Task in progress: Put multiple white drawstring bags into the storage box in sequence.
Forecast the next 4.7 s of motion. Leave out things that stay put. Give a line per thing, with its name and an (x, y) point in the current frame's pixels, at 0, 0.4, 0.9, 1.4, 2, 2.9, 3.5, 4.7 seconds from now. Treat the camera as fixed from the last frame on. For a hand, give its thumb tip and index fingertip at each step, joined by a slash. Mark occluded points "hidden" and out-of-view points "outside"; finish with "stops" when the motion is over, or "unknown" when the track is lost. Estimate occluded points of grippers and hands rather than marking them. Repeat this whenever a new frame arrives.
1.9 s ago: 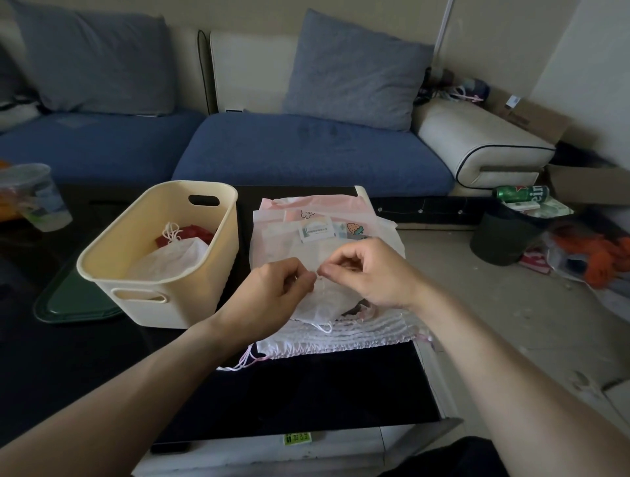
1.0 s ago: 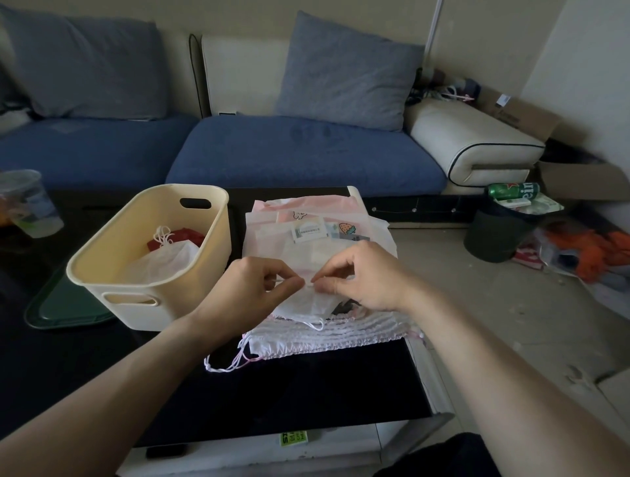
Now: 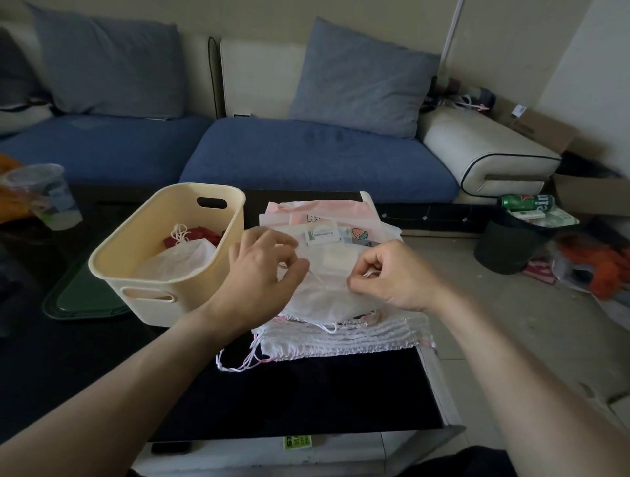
small white drawstring bag: (325, 298) (325, 312) (330, 309) (323, 311) (324, 306) (313, 303) (318, 298) (296, 311)
left hand: (304, 259)/(294, 278) (311, 259)/(316, 284) (319, 293)/(327, 309) (317, 276)/(318, 295) (312, 273)/(323, 287) (311, 276)/(305, 276) (305, 264)/(308, 271) (282, 253)/(289, 268)
right hand: (345, 283)/(352, 289) (321, 293)/(338, 303) (316, 277)/(329, 274) (322, 292)/(327, 284) (316, 268)/(323, 273) (308, 287)/(317, 286) (305, 278)/(311, 267) (312, 327)/(322, 329)

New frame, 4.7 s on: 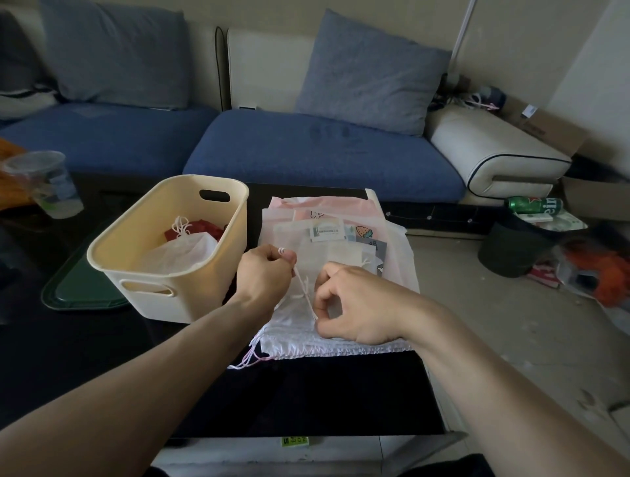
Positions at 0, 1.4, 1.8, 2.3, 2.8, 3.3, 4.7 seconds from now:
small white drawstring bag: (298, 310) (331, 257) (235, 173) (211, 199) (199, 235) (189, 235) (189, 235)
left hand: (285, 249)/(292, 265) (341, 296)/(330, 222) (225, 175)/(215, 203) (195, 199)/(204, 188) (217, 207)/(211, 204) (301, 290)/(309, 278) (268, 251)/(272, 252)
right hand: (313, 326)/(324, 329) (350, 231)/(351, 221) (364, 215)/(369, 214) (311, 229)/(326, 227) (300, 257)/(304, 254) (321, 287)/(319, 281) (426, 252)/(421, 250)

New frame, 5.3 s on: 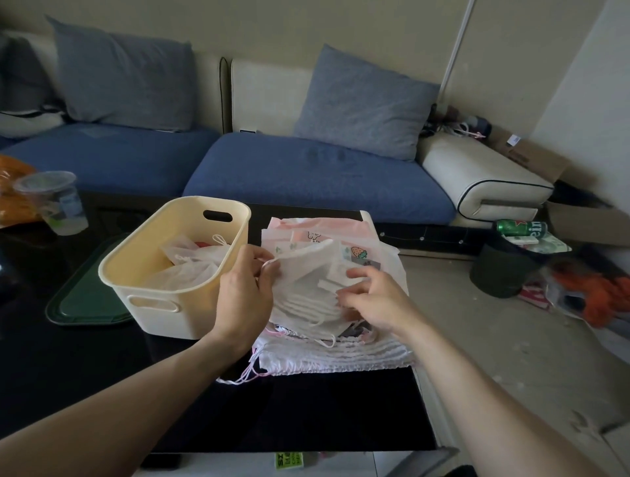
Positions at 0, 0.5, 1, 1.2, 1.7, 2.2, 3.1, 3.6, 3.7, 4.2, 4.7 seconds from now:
small white drawstring bag: (308, 278) (322, 289) (337, 292) (339, 287) (333, 279) (330, 291) (337, 315) (340, 333) (343, 334) (343, 314) (347, 339)
left hand: (273, 260)/(270, 261) (294, 269)/(286, 268) (290, 262)/(277, 299) (274, 249)/(265, 289) (262, 229)/(276, 239) (282, 246)/(261, 270) (314, 239)/(315, 271) (333, 289)/(327, 248) (332, 291)/(334, 266) (276, 258)/(282, 248) (346, 303)/(333, 251)
right hand: (337, 296)/(346, 274) (345, 270)/(354, 277) (378, 256)/(406, 292) (395, 250)/(403, 276) (434, 249)/(441, 263) (395, 248)/(409, 265) (336, 279)/(336, 290) (316, 282)/(319, 306) (324, 274)/(320, 302) (353, 258)/(337, 277) (330, 266)/(319, 292)

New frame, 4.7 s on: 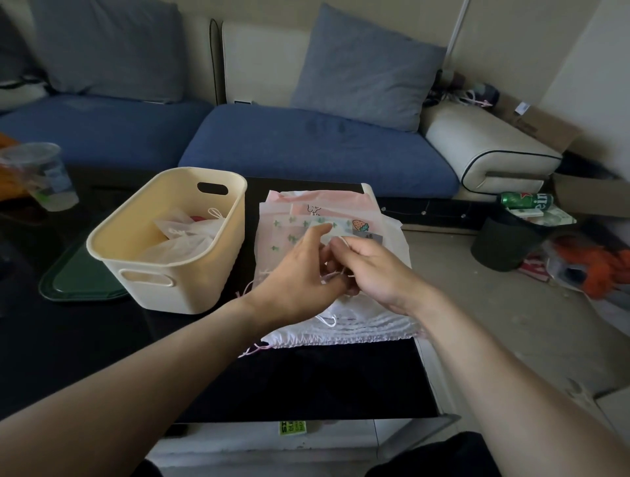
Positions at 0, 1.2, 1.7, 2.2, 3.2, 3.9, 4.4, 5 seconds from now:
small white drawstring bag: (352, 308) (360, 309) (330, 284) (313, 286) (323, 280) (327, 271) (312, 293) (332, 291)
left hand: (349, 275)/(335, 222) (353, 286)/(345, 296) (323, 262)/(310, 267) (313, 255)/(311, 264) (316, 248)/(308, 248) (309, 242)/(298, 252) (309, 227)/(310, 259) (321, 256)/(325, 274)
right hand: (331, 237)/(320, 264) (340, 252)/(342, 267) (332, 231)/(331, 243) (315, 277)/(320, 281) (316, 256)/(310, 249) (340, 255)/(337, 262) (313, 269)/(322, 282) (320, 242)/(325, 261)

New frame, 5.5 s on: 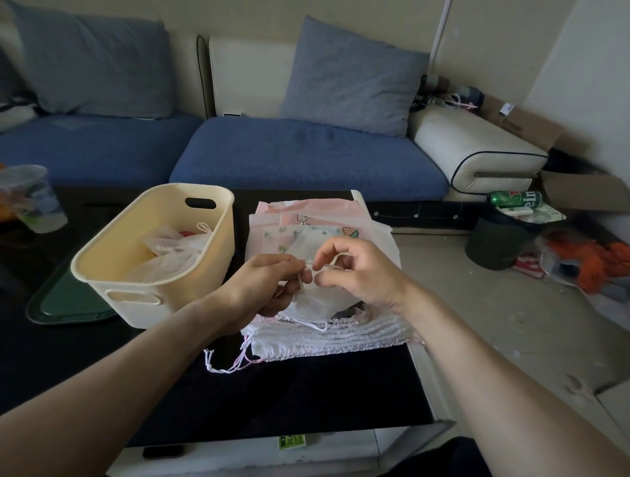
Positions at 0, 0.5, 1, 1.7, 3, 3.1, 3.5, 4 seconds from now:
small white drawstring bag: (321, 303) (321, 309) (326, 306) (313, 306) (312, 292) (312, 293) (311, 296) (289, 294)
left hand: (301, 263)/(306, 283) (311, 268)/(303, 291) (308, 273)/(308, 281) (306, 270)/(304, 272) (302, 256)/(298, 263) (302, 256)/(298, 262) (302, 250)/(298, 265) (277, 249)/(273, 267)
right hand: (308, 280)/(314, 272) (303, 293)/(312, 284) (312, 275)/(319, 283) (302, 285)/(312, 282) (306, 273)/(313, 263) (305, 270)/(312, 262) (300, 276)/(313, 278) (307, 319)/(314, 319)

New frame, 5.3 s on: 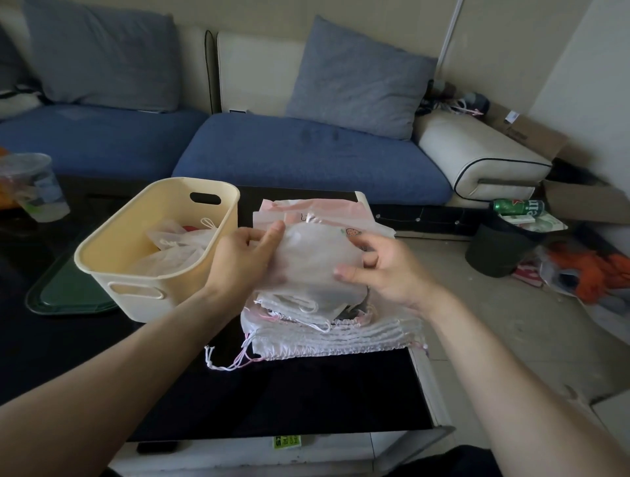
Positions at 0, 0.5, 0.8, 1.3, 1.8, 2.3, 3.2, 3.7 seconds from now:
small white drawstring bag: (309, 261) (316, 233) (217, 163) (202, 206) (204, 231) (183, 226) stops
small white drawstring bag: hidden (319, 273) (319, 273) (319, 273) (319, 273) (309, 268) (306, 264) (311, 266)
left hand: (281, 218)/(276, 241) (309, 249)/(291, 241) (210, 175)/(203, 160) (185, 211)/(190, 209) (201, 245)/(192, 244) (297, 269)/(312, 252) (272, 260)/(277, 248) (270, 261)/(278, 250)
right hand: (332, 275)/(340, 243) (336, 222)/(344, 209) (343, 226)/(343, 225) (319, 240)/(318, 240) (309, 257)/(309, 265) (311, 289)/(316, 280) (346, 250)/(351, 273) (390, 219)/(396, 240)

